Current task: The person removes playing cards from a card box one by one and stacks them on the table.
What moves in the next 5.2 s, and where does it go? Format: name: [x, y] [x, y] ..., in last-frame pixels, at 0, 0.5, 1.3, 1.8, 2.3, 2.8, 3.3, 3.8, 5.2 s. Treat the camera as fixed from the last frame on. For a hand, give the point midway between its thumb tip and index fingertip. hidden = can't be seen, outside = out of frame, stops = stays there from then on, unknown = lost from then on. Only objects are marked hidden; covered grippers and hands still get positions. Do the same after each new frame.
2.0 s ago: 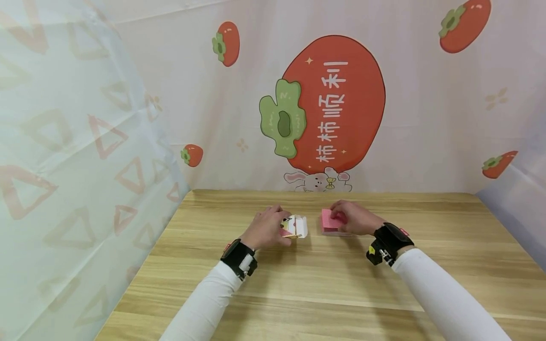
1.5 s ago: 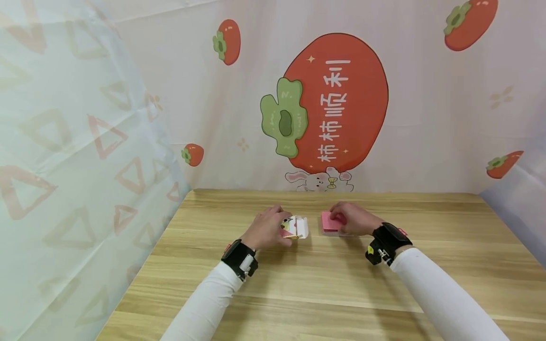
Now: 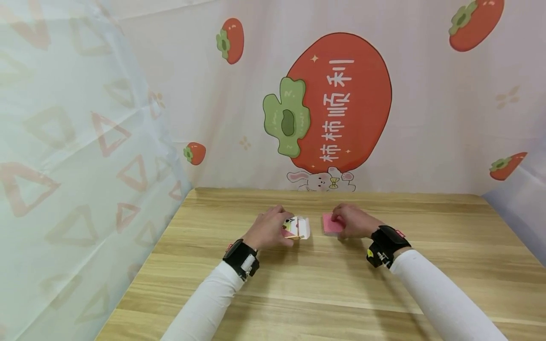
right hand: [330, 231] [318, 219] [305, 229] [305, 232] [306, 234] [312, 228] [318, 229] [322, 228] [308, 240]

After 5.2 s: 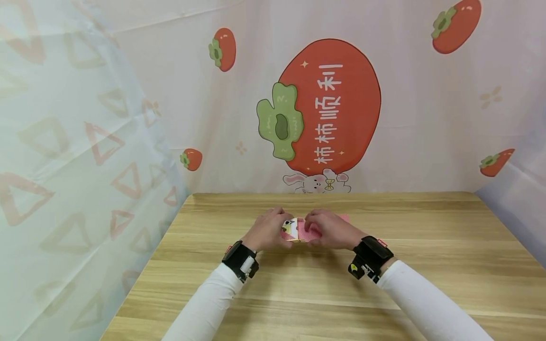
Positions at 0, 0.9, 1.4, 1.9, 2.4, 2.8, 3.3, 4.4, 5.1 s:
pink-backed playing card: [309, 230] [316, 228] [326, 221] [329, 220] [330, 222] [329, 223] [329, 223] hidden [345, 220]
right hand: [304, 240] [313, 236] [324, 229] [329, 227] [330, 228] [329, 229] [329, 230] [306, 226] [301, 232]

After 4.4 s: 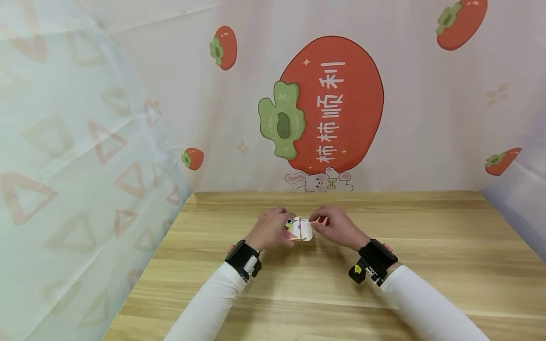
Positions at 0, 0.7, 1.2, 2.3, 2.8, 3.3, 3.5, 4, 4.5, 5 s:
pink-backed playing card: hidden hidden [312, 228] [313, 229] [314, 229] [313, 231] [312, 232] [314, 232] [318, 231] [323, 225]
right hand: [308, 225] [303, 231] [304, 229] [314, 223] [316, 221] [302, 232] [302, 234] [307, 236] [311, 234] [319, 229]

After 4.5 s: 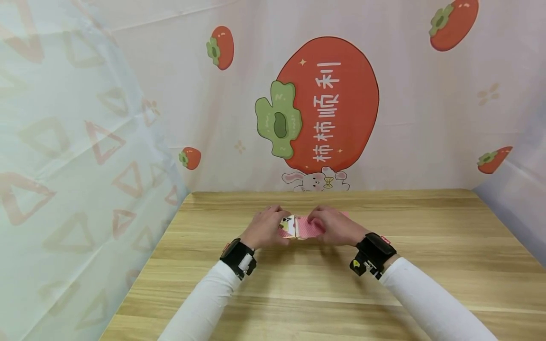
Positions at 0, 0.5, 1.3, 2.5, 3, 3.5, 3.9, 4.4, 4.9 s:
pink-backed playing card: [311, 226] [314, 221] [323, 213] [318, 217] [318, 219] [329, 220] stops
right hand: [308, 233] [316, 228] [330, 222] [329, 227] [329, 227] [329, 228] [321, 222] [300, 226] [298, 229]

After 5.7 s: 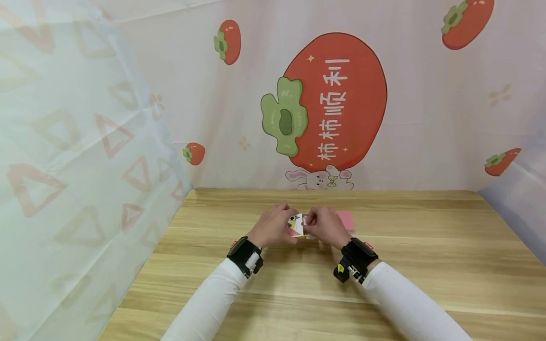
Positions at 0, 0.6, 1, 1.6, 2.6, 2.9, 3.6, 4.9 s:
right hand: [302, 227] [302, 227] [301, 228] [303, 230] [306, 232] [312, 230] [308, 226] [314, 232]

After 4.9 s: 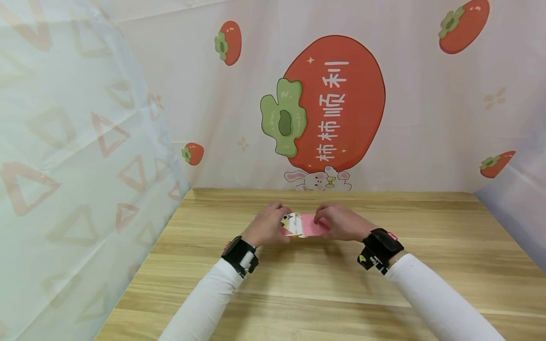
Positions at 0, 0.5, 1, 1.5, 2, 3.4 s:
white patterned card box: [290, 224] [290, 223] [289, 224] [289, 224] [289, 225] [291, 211]
pink-backed playing card: [315, 224] [330, 218] stops
left hand: [287, 228] [285, 228] [284, 228] [285, 228] [284, 229] [290, 209]
right hand: [313, 233] [328, 225] [331, 225] [331, 226] [331, 227] [326, 234]

